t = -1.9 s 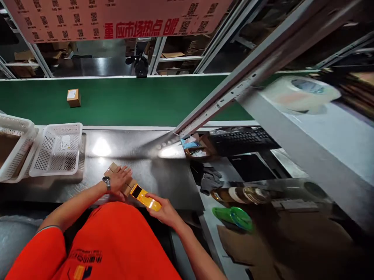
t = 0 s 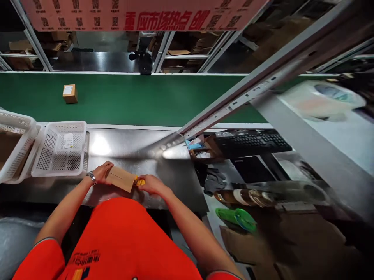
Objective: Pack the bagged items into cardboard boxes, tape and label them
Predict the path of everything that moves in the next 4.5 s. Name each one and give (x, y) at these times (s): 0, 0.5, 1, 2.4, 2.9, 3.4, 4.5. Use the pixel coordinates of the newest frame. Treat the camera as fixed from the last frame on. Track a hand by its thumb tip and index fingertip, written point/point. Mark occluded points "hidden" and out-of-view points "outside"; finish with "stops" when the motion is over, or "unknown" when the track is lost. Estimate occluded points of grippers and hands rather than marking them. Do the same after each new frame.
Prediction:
small cardboard box: (122, 179) (126, 177) (122, 169) (124, 159) stops
yellow tape dispenser: (140, 183) (159, 171) stops
white shipping label: (68, 141) (68, 141) (68, 141) (85, 145) (128, 174) (141, 185) (162, 206)
left hand: (109, 186)/(115, 166) (116, 188)/(119, 170) (114, 167)/(115, 161) (80, 151)/(83, 150) (118, 170)/(119, 167) (147, 195)/(142, 192) (167, 212)/(158, 207)
right hand: (140, 188)/(137, 181) (138, 173)/(141, 165) (124, 161)/(130, 154) (116, 153)/(116, 151) (131, 176)/(127, 179) (154, 202)/(146, 199) (180, 227)/(167, 221)

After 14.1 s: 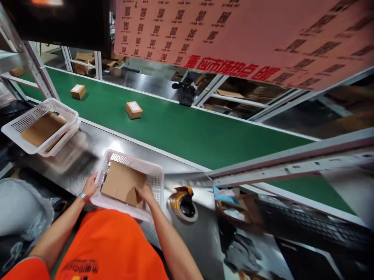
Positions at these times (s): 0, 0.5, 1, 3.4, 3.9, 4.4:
yellow tape dispenser: (183, 204) (183, 204) (183, 204) (183, 203) (140, 195) hidden
white plastic basket: (129, 185) (106, 168) (82, 151) stops
folding brown cardboard box: (124, 184) (153, 169) (136, 194) (133, 198) (127, 199) (127, 197)
bagged item with pink-white label: hidden (116, 165) (89, 145) stops
bagged black parts: hidden (99, 173) (83, 162) stops
left hand: (101, 184)/(103, 173) (88, 178)/(86, 168) (104, 174)/(96, 164) (131, 188)/(129, 182) (131, 190)/(131, 184) (129, 169)/(128, 178)
right hand: (139, 183)/(140, 180) (165, 184)/(169, 183) (149, 208)/(150, 206) (170, 197)/(181, 196) (154, 199)/(149, 195) unknown

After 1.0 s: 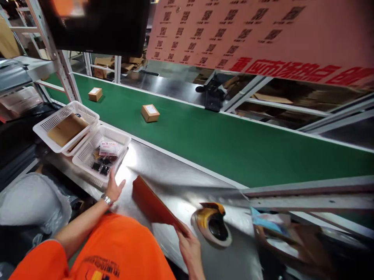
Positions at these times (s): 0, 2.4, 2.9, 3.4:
yellow tape dispenser: (213, 223) (214, 224) (166, 209) hidden
folding brown cardboard box: (157, 205) (153, 210) (147, 210) (148, 208)
left hand: (123, 180)/(115, 168) (152, 198)/(149, 191) (152, 201)/(151, 194) (151, 178)/(148, 187)
right hand: (173, 224)/(173, 222) (196, 214)/(209, 215) (181, 216)/(174, 210) unknown

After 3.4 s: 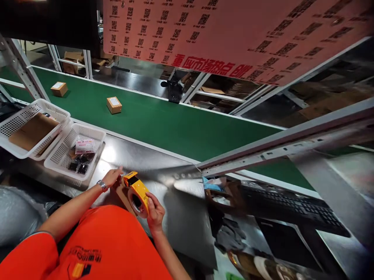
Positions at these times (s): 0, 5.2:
folding brown cardboard box: (124, 194) (119, 173)
bagged item with pink-white label: (84, 146) (117, 175)
left hand: (125, 167)/(123, 176) (74, 149)/(77, 146)

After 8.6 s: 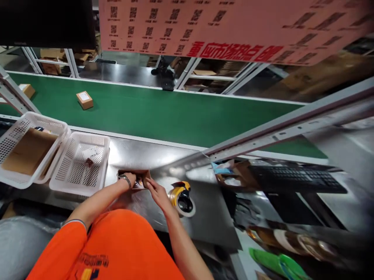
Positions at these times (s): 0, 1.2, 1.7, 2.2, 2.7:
folding brown cardboard box: (134, 180) hidden (140, 196) (142, 197) (138, 199)
bagged black parts: (138, 183) (127, 181) (139, 196) (138, 195) hidden
small bagged dark red item: (89, 162) (99, 163) hidden hidden hidden
left hand: (133, 188)/(135, 181) (103, 165)/(104, 161) (130, 190)/(127, 175) (135, 201)/(129, 188) (134, 191)/(127, 177)

